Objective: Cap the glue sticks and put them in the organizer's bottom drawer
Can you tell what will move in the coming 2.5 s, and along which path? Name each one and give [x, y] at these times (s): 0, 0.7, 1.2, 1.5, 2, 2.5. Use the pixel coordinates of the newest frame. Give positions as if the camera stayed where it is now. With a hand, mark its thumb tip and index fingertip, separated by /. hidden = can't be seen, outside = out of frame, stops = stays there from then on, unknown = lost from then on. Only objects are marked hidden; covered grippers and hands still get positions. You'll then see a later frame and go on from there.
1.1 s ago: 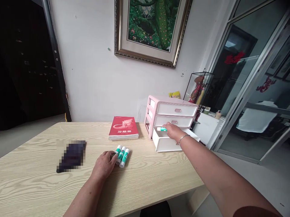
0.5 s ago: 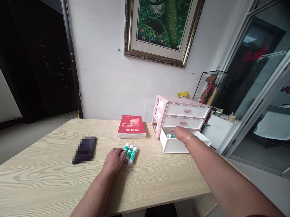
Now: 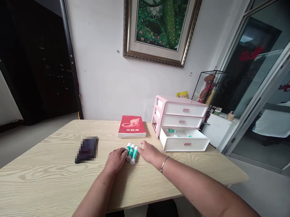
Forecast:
bunch of three green and white glue sticks: [132, 153] [132, 152] [148, 135] [170, 127] [170, 134] [169, 134]
right hand: [138, 149]/[141, 145] [136, 161]/[136, 151] [155, 138]/[151, 131] [176, 133]/[172, 128] [172, 136]/[171, 134] [170, 130]/[170, 129]

